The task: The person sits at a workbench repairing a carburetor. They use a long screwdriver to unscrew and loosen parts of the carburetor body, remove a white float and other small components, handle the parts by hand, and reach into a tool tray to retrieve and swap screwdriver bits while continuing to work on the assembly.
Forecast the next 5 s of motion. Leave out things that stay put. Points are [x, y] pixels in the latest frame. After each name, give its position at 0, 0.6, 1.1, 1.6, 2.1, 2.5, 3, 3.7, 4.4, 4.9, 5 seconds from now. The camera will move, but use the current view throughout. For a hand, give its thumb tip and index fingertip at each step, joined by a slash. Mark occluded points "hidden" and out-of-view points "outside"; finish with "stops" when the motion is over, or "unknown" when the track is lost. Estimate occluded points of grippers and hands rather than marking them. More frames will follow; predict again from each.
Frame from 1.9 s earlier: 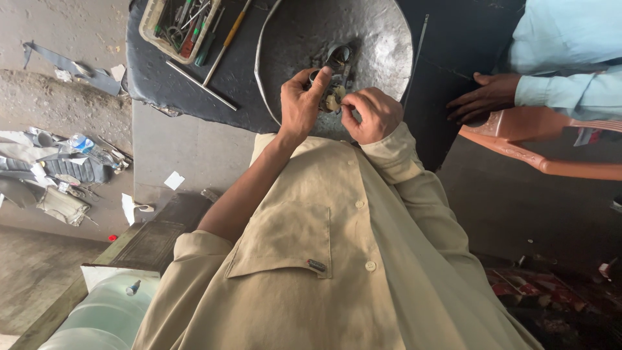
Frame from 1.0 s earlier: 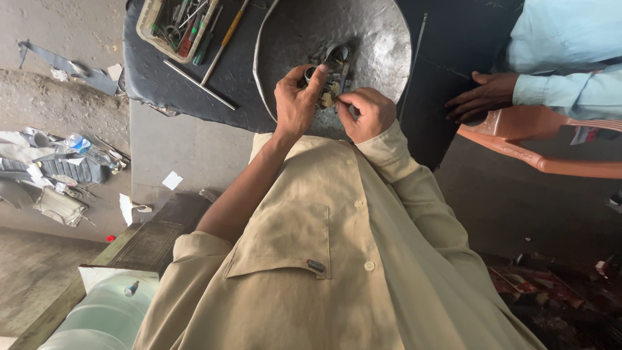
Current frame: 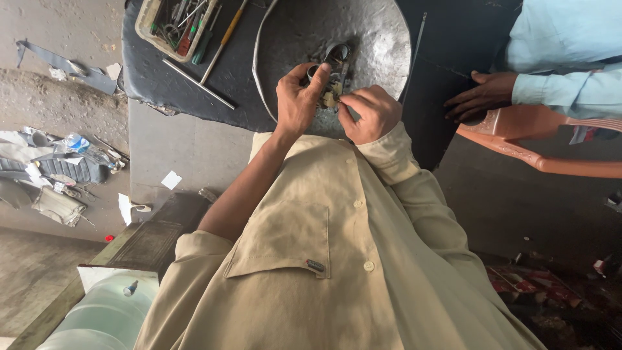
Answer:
grey metal carburetor body: [318, 86] [319, 91] [324, 100] [322, 97] [319, 97] [319, 95] [329, 102] [335, 113] [335, 106] [318, 97] [314, 95]
white plastic ring float: [331, 95] [332, 96] [336, 102] [332, 104] [330, 104] [329, 103] [336, 105] [349, 124] [347, 114] [330, 108] [325, 105]
small brass jet: hidden hidden [345, 108] [337, 111] [334, 111] [333, 111] hidden hidden [354, 121] [342, 111] [340, 110]
left hand: [326, 66]/[324, 71] [327, 63]/[329, 76] [326, 70]/[337, 92] [328, 73]/[318, 95] [325, 75]/[312, 95] [317, 87]/[324, 84] [325, 72]/[339, 89] [333, 78]/[345, 104] [330, 73]/[333, 88] [322, 72]/[315, 75] [318, 69]/[311, 74]
right hand: [342, 104]/[342, 98] [342, 106]/[343, 102] [346, 113]/[347, 108] [342, 106]/[335, 121] [332, 114]/[336, 112] [333, 120]/[334, 117] [350, 127]/[355, 120] [350, 129]/[363, 126] [355, 123]/[364, 115] [339, 115]/[337, 121] [333, 117]/[334, 114]

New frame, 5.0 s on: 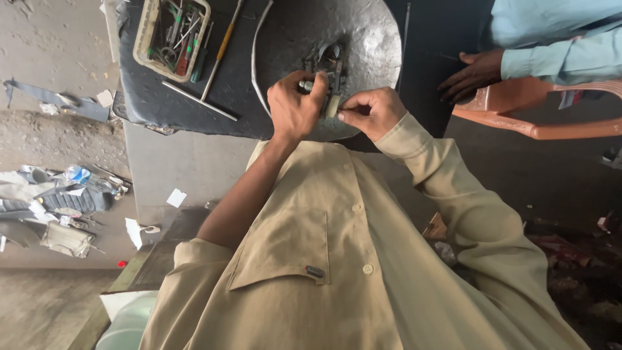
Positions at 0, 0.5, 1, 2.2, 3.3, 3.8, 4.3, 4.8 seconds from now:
grey metal carburetor body: [321, 97] [297, 83] [270, 84] [313, 99] [309, 100] [318, 112] stops
white plastic ring float: [332, 106] [308, 86] [276, 86] [316, 105] [312, 108] [321, 115] stops
small brass jet: [349, 109] [338, 102] [337, 77] [331, 54] hidden hidden hidden hidden
left hand: [322, 73]/[315, 78] [293, 53]/[304, 72] [262, 58]/[275, 76] [301, 68]/[324, 75] [300, 71]/[318, 76] [322, 81]/[331, 97] [324, 87]/[332, 104] [327, 84]/[330, 106]
right hand: [342, 116]/[342, 113] [341, 111]/[343, 105] [338, 85]/[337, 85] [334, 110]/[344, 96] [333, 99]/[329, 93] [333, 92]/[328, 89] [332, 102]/[332, 100] [332, 95]/[329, 95]

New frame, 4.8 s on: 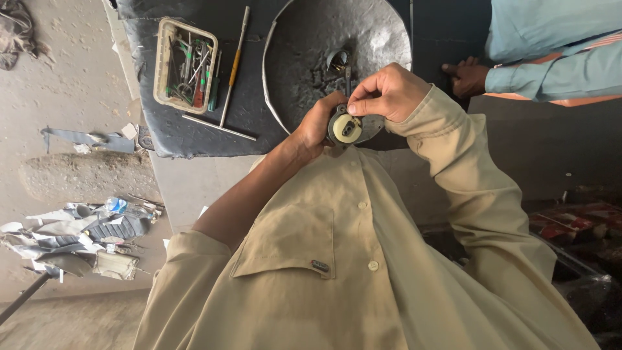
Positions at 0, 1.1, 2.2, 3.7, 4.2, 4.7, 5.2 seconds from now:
grey metal carburetor body: [343, 127] [340, 122] [344, 130] [301, 127] [307, 119] [317, 112] [314, 110]
white plastic ring float: [347, 128] [343, 123] [348, 131] [304, 128] [309, 121] [320, 113] [320, 112]
thin float hinge pin: [354, 117] [348, 111] [353, 120] [342, 69] [342, 68] hidden hidden
left hand: [344, 98]/[350, 120] [337, 96]/[350, 108] [342, 105]/[356, 116] [298, 100]/[309, 110] [303, 93]/[314, 103] [309, 85]/[325, 96] [308, 86]/[324, 97]
right hand: [351, 110]/[349, 109] [341, 101]/[342, 102] [349, 109]/[348, 110] [346, 72]/[346, 69] [347, 67]/[348, 62] [330, 133]/[341, 104] [324, 127]/[334, 104]

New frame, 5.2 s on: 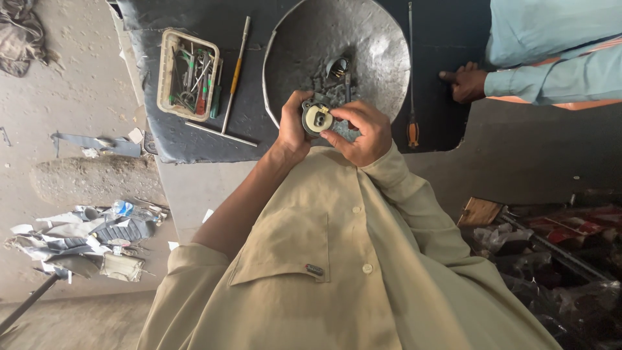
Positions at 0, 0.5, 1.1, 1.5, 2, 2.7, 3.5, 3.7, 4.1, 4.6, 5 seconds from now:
grey metal carburetor body: [313, 117] [314, 117] [313, 117] [312, 117] [312, 115] [309, 113] [297, 111] [294, 111] [291, 112] stops
white plastic ring float: [319, 119] [321, 120] [320, 122] [319, 121] [323, 123] [357, 133] [355, 82] [359, 75] [363, 69] [352, 71] [345, 69]
left hand: [308, 93]/[323, 104] [309, 93]/[325, 103] [305, 94]/[318, 105] [305, 93]/[316, 106] [307, 91]/[318, 103] [303, 88]/[319, 98] [291, 89]/[302, 98] [288, 90]/[298, 102] [284, 92]/[291, 101] stops
right hand: [322, 134]/[332, 111] [327, 133]/[334, 116] [330, 124]/[330, 119] [329, 122]/[329, 119] [333, 122]/[332, 117] [356, 129]/[347, 118] [358, 78]/[361, 68] [361, 69]/[359, 62] [364, 65]/[365, 58] [357, 75]/[361, 69] [350, 69]/[355, 63]

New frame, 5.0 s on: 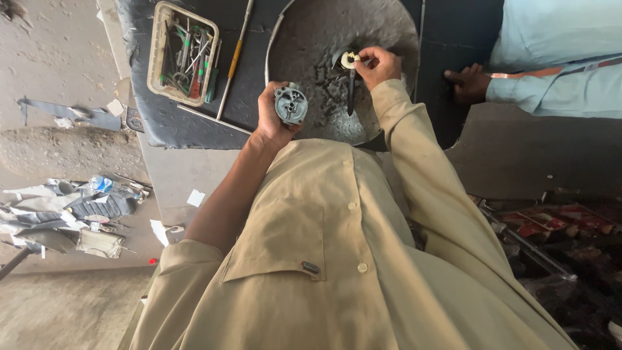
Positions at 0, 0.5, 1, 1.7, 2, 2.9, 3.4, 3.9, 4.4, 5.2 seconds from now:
grey metal carburetor body: [291, 105] [290, 104] [288, 105] [289, 105] [289, 104] [291, 105] [319, 113] [356, 130] [371, 137] [355, 135]
left hand: [285, 84]/[291, 95] [285, 83]/[292, 96] [281, 84]/[287, 96] [282, 82]/[293, 94] [283, 82]/[292, 94] [286, 83]/[296, 96] [312, 81]/[330, 95] [333, 115]/[359, 121] [367, 138]/[375, 132] [322, 121]/[359, 116]
right hand: [355, 61]/[360, 54] [348, 79]/[352, 75] [338, 80]/[338, 76] [337, 86]/[341, 82] [335, 81]/[340, 81] [342, 73]/[343, 65] [367, 109]/[366, 97] [384, 121]/[359, 107] [386, 101]/[349, 133] [433, 99]/[396, 115]

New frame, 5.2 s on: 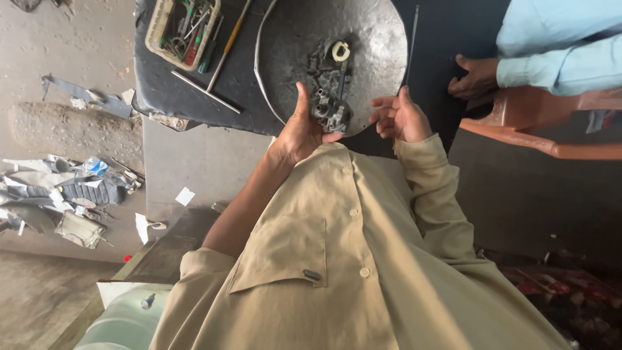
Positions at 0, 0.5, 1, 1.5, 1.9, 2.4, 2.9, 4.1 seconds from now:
grey metal carburetor body: [330, 111] [315, 105] [208, 82] [119, 4] [161, 26] [149, 23] hidden outside
left hand: [297, 86]/[338, 95] [287, 84]/[316, 95] [175, 57]/[217, 79] outside/[128, 1] [152, 10]/[166, 29] [143, 8]/[161, 26] outside/[158, 8] outside/[157, 0]
right hand: [410, 87]/[376, 105] [354, 103]/[346, 105] [234, 72]/[237, 74] outside outside outside outside outside

